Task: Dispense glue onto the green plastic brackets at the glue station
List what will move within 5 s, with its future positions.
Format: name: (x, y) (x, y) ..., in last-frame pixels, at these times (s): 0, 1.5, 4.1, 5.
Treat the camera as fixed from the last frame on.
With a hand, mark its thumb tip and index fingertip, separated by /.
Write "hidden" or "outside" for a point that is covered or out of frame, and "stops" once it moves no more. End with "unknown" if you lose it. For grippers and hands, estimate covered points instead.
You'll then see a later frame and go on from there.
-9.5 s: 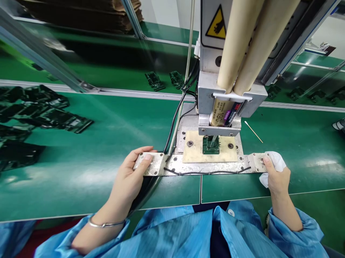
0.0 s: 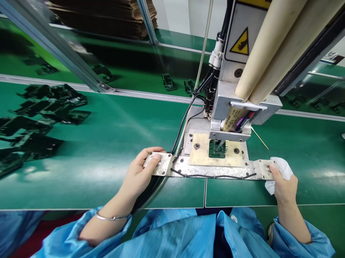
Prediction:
white wiping cloth: (281, 170) (282, 170) (234, 244) hidden
green plastic bracket: (217, 148) (217, 148) outside (211, 220)
left hand: (162, 153)/(162, 151) (163, 152)/(162, 150) (218, 222)/(209, 248) outside/(203, 203)
right hand: (270, 164)/(272, 161) (270, 163)/(272, 161) outside/(240, 246) unknown

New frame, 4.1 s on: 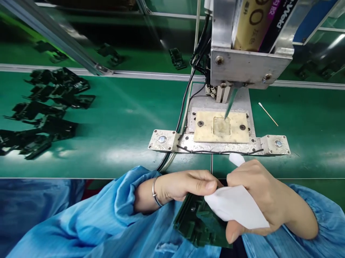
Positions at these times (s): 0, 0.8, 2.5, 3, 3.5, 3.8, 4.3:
white wiping cloth: (236, 206) hidden hidden hidden hidden (299, 154) (301, 155)
green plastic bracket: (201, 222) (215, 186) (154, 53) (161, 58) stops
green plastic bracket: (109, 54) (109, 54) (109, 54) (110, 46) (120, 72) (167, 148) (217, 150)
left hand: (219, 186)/(213, 208) (208, 240)/(200, 165) (148, 38)/(141, 33) (116, 41)/(111, 41) (121, 68)/(113, 72) (166, 151)/(170, 123) (224, 156)/(224, 137)

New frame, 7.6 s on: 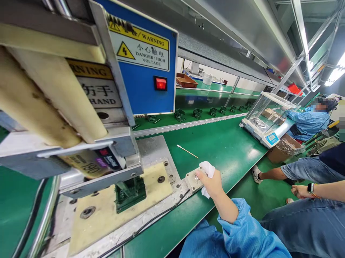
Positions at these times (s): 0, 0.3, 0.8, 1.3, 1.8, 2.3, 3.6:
white wiping cloth: (207, 173) (207, 173) (213, 172) (213, 172) (212, 172) (212, 172) (201, 256)
green plastic bracket: (130, 193) (130, 193) (130, 193) (130, 193) (130, 193) (130, 193) outside
right hand: (196, 172)/(198, 169) (196, 173)/(200, 167) (202, 173)/(205, 167) (202, 173)/(206, 168) (201, 172)/(206, 167) (201, 173)/(205, 168) outside

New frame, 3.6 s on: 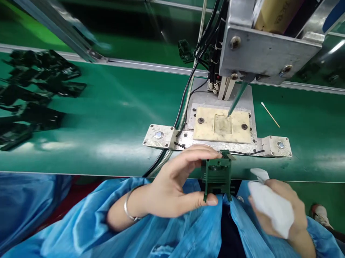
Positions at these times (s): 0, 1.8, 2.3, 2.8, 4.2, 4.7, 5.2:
white wiping cloth: (272, 204) hidden hidden hidden (291, 146) (293, 143) (288, 145)
green plastic bracket: (217, 177) (154, 45) (168, 49) stops
green plastic bracket: (71, 89) (71, 89) (58, 70) (133, 98) (223, 120) stops
left hand: (218, 205)/(222, 158) (159, 41)/(152, 33) (68, 76)/(69, 74) (130, 96)/(129, 93) unknown

